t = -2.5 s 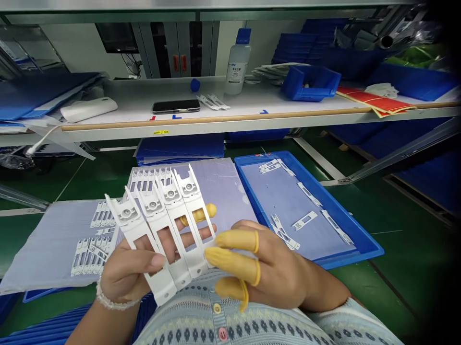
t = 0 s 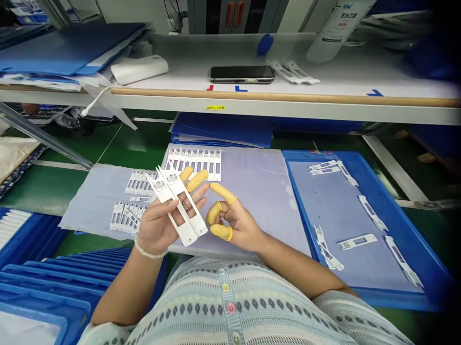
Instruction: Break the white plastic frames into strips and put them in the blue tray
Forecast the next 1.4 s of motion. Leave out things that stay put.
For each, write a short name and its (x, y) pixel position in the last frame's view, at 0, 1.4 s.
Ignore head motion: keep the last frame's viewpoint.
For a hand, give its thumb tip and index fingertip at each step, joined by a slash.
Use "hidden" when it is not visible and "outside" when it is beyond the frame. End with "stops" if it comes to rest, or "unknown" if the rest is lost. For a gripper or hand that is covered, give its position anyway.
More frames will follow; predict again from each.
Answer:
white plastic frame pair: (177, 204) (210, 197)
left hand: (181, 197)/(186, 169) (223, 200)/(231, 188)
right hand: (211, 232)/(210, 186) (219, 231)/(208, 220)

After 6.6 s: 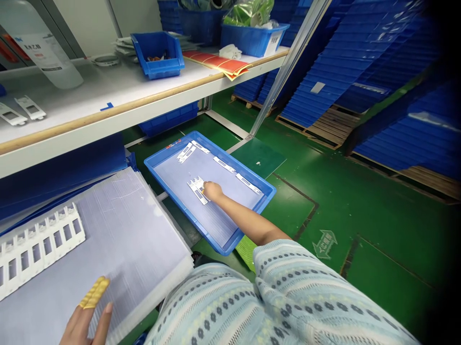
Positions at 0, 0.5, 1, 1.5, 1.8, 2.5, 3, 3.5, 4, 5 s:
white plastic frame pair: (200, 186) (199, 192) (113, 237) outside outside hidden hidden outside (80, 221) (43, 243)
white plastic frame: (197, 193) (198, 196) (124, 239) outside outside outside outside outside outside outside
right hand: (205, 190)/(205, 188) (200, 196)/(203, 196) (125, 243)/(128, 235) outside outside unknown

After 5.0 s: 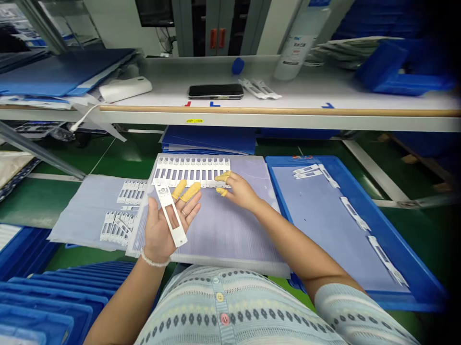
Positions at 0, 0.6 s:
white plastic frame: (171, 216) (180, 207)
left hand: (150, 193)/(183, 181) (154, 188)/(193, 173)
right hand: (216, 189)/(213, 181) (190, 241)/(186, 227)

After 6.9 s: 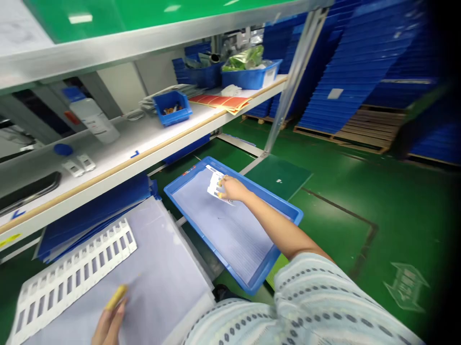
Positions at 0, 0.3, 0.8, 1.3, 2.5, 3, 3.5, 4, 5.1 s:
white plastic frame pair: (218, 183) (164, 298) outside outside (57, 339) (140, 228) stops
white plastic frame pair: (214, 188) (147, 309) outside outside outside outside outside outside outside
right hand: (219, 197)/(219, 189) (171, 301)/(159, 295) outside outside outside (147, 245)/(141, 240) (146, 246)/(139, 242) outside outside

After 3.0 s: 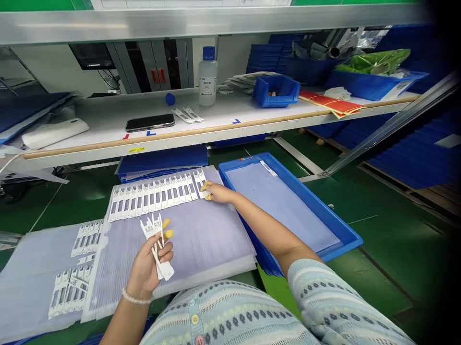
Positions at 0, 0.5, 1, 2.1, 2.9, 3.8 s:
white plastic frame pair: (158, 247) (158, 244) (149, 236) (155, 227) (163, 229) (212, 178)
left hand: (163, 233)/(166, 227) (142, 229)/(161, 220) (116, 218)/(153, 201) (149, 221)/(149, 193) (165, 222)/(159, 198) (184, 220)/(184, 208)
right hand: (206, 198)/(201, 192) (204, 198)/(198, 193) (169, 275)/(154, 242) (171, 271)/(166, 240) (175, 255)/(171, 246) (214, 196)/(209, 187)

